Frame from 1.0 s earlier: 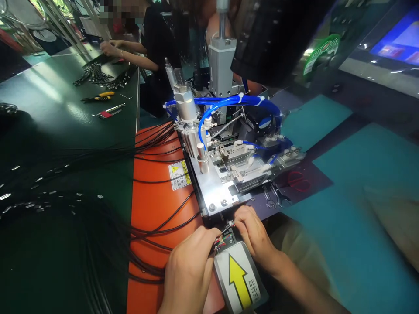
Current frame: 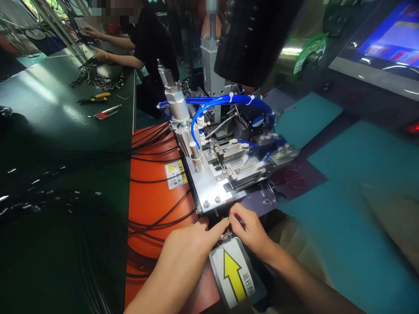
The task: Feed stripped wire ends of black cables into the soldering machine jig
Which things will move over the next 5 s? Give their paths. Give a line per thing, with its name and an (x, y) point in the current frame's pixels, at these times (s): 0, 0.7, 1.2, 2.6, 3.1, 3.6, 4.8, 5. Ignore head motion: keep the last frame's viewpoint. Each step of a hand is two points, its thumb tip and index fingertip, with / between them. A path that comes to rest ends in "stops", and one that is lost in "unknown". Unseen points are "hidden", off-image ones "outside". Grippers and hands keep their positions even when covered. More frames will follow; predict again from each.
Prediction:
bunch of black cables: (134, 258) (131, 267) (129, 265) (125, 244) (134, 247) (135, 252) (130, 255) (131, 255)
black cable with stripped end: (132, 230) (132, 231) (131, 228) (132, 218) stops
black cable with stripped end: hidden hidden hidden (125, 232) (131, 236) (132, 239) (128, 241) (128, 242)
left hand: (204, 234)/(229, 221) (193, 240)/(207, 238) (195, 236)/(206, 235) (202, 268)/(221, 237) (222, 249)/(240, 247) (221, 245)/(234, 238) (222, 240)/(227, 249) (218, 238)/(224, 253)
right hand: (231, 216)/(233, 224) (229, 219)/(233, 223) (237, 210)/(238, 220) (234, 247)/(232, 266) (240, 229)/(236, 244) (233, 234)/(230, 245) (230, 232)/(231, 244) (231, 231)/(232, 247)

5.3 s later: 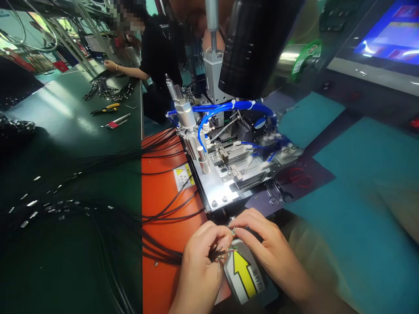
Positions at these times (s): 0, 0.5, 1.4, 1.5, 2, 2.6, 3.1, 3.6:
black cable with stripped end: (147, 235) (149, 230) (153, 226) (153, 226) (150, 229) (150, 227) (148, 228) (148, 224)
left hand: (226, 237)/(233, 250) (221, 236)/(229, 232) (205, 238)/(234, 220) (204, 238)/(235, 218) (210, 234)/(237, 219) (204, 243)/(215, 232) (204, 236)/(213, 228) (216, 243)/(225, 226)
right hand: (236, 226)/(232, 233) (244, 219)/(240, 231) (240, 213)/(241, 223) (239, 213)/(242, 223) (239, 216)/(242, 224) (238, 217)/(242, 224) (246, 209)/(250, 225) (243, 231)/(251, 247)

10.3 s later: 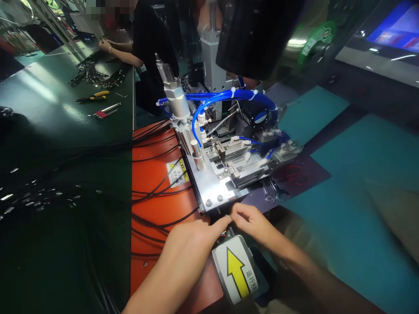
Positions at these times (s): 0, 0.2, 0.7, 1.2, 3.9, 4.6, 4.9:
bunch of black cables: (137, 244) (135, 259) (134, 261) (130, 256) hidden hidden hidden
black cable with stripped end: (137, 221) (135, 223) (135, 221) (135, 206) (133, 203) stops
black cable with stripped end: hidden hidden hidden hidden (168, 218) (126, 250) (126, 250)
black cable with stripped end: hidden hidden hidden hidden (166, 232) (126, 261) (126, 262)
left hand: (205, 231)/(230, 220) (205, 233)/(222, 221) (198, 237)/(208, 233) (195, 229)/(203, 218) (229, 232)/(236, 233) (221, 238)/(226, 243) (219, 242)/(227, 242)
right hand: (234, 216)/(239, 224) (234, 216)/(239, 224) (233, 216)/(238, 224) (249, 208)/(246, 220) (248, 218)/(238, 239) (227, 231)/(226, 240) (229, 236)/(223, 243)

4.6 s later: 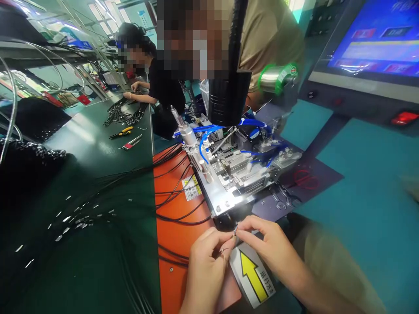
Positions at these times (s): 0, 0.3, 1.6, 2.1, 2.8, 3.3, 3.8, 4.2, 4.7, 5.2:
black cable with stripped end: (161, 248) (161, 247) hidden hidden (180, 229) (153, 250) (160, 237) (163, 231) (168, 227) (167, 226)
black cable with stripped end: (161, 256) (161, 257) hidden hidden (171, 250) (159, 263) (162, 257) (163, 254) stops

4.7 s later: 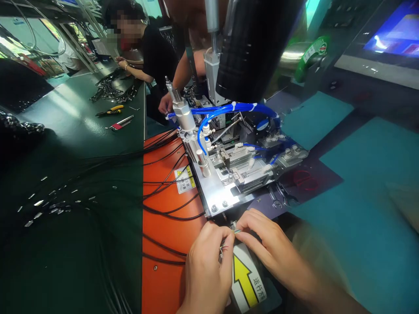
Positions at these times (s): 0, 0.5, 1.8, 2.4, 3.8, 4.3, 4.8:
black cable with stripped end: (146, 235) (145, 234) (154, 228) (150, 230) (142, 236) (140, 221) (140, 221)
black cable with stripped end: (146, 255) (146, 255) (152, 270) (149, 269) (144, 290) (139, 269) (142, 272)
left hand: (230, 236)/(234, 247) (231, 238)/(236, 245) (209, 239)/(234, 223) (212, 237)/(238, 223) (200, 239)/(206, 236) unknown
right hand: (240, 229)/(241, 242) (240, 228)/(239, 242) (241, 218)/(243, 229) (241, 222)/(245, 230) (248, 214)/(248, 224) (234, 259)/(233, 258) (253, 254)/(251, 264)

